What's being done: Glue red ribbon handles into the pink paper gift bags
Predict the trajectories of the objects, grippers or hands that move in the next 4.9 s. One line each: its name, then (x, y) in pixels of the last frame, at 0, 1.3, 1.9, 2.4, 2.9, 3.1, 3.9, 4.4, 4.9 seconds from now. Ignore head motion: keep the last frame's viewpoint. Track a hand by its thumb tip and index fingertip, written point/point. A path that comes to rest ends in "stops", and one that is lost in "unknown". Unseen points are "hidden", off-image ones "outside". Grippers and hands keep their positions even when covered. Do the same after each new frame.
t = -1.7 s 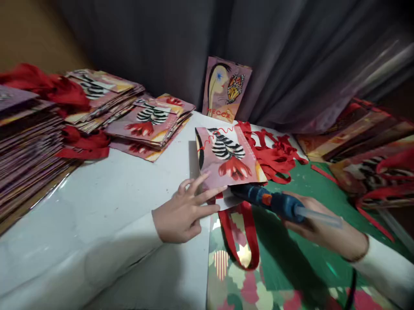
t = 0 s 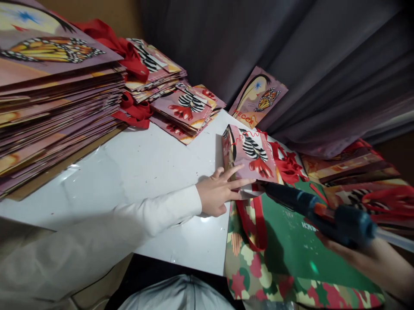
blue hot glue gun: hidden (280, 194) (290, 196) (297, 193) (296, 193) (289, 194) (309, 207) (327, 218) (291, 196)
left hand: (221, 204)/(244, 199) (220, 198)/(239, 198) (219, 200)/(240, 199) (219, 202)/(240, 200) (223, 206)/(241, 199) (227, 207)/(254, 199) (225, 208)/(251, 201) (221, 204)/(241, 201) (222, 205)/(240, 203)

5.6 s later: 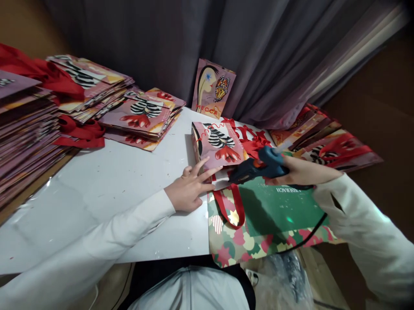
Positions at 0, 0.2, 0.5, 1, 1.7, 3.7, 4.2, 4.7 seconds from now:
blue hot glue gun: (262, 168) (290, 173) (304, 188) (291, 192) (296, 192) stops
red ribbon handle: (230, 208) (230, 208) (230, 208) (230, 208) (230, 208) (223, 195) stops
left hand: (197, 197)/(215, 190) (197, 197)/(213, 191) (196, 196)/(214, 189) (206, 183)/(217, 175) (216, 179)/(215, 168) unknown
right hand: (267, 184)/(265, 176) (285, 191)/(286, 187) (299, 200)/(305, 202) (295, 198)/(300, 202) (236, 177)/(231, 175) (228, 177)/(221, 169) (230, 170)/(226, 166) (233, 172)/(228, 169)

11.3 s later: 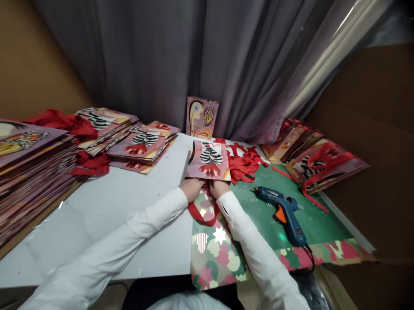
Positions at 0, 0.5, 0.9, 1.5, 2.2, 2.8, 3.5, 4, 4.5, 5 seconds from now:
pink paper gift bag: (209, 161) (208, 161) (206, 162) (209, 161) (209, 164) (209, 168) (210, 171) (211, 171) (206, 169) (210, 178)
right hand: (209, 181)/(206, 170) (210, 187)/(208, 183) (216, 189)/(213, 184) (224, 185)/(220, 178) (219, 186)/(215, 182) (223, 190)/(216, 181) (232, 197)/(220, 187) (230, 191)/(221, 187) (211, 185)/(211, 187) (226, 191)/(222, 191)

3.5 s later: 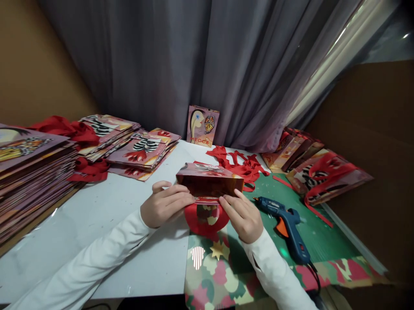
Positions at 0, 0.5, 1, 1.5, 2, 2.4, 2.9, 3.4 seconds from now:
pink paper gift bag: (209, 181) (210, 181) (205, 179) (208, 188) (205, 185) (217, 176) (202, 179) (202, 178)
red ribbon handle: (206, 221) (208, 223) (201, 217) (201, 230) (218, 160) (234, 161) (211, 197) (211, 223)
left hand: (186, 202)/(194, 201) (187, 197)/(194, 196) (200, 195)/(202, 196) (195, 199)/(198, 204) (202, 157)/(203, 160) (209, 164)/(207, 154) (200, 195)/(204, 189) (208, 210)/(214, 211)
right hand: (231, 209)/(218, 198) (229, 203)/(220, 198) (210, 196)/(209, 198) (225, 202)/(220, 202) (235, 165)/(243, 187) (244, 168)/(234, 175) (226, 204)/(219, 211) (232, 176)/(228, 176)

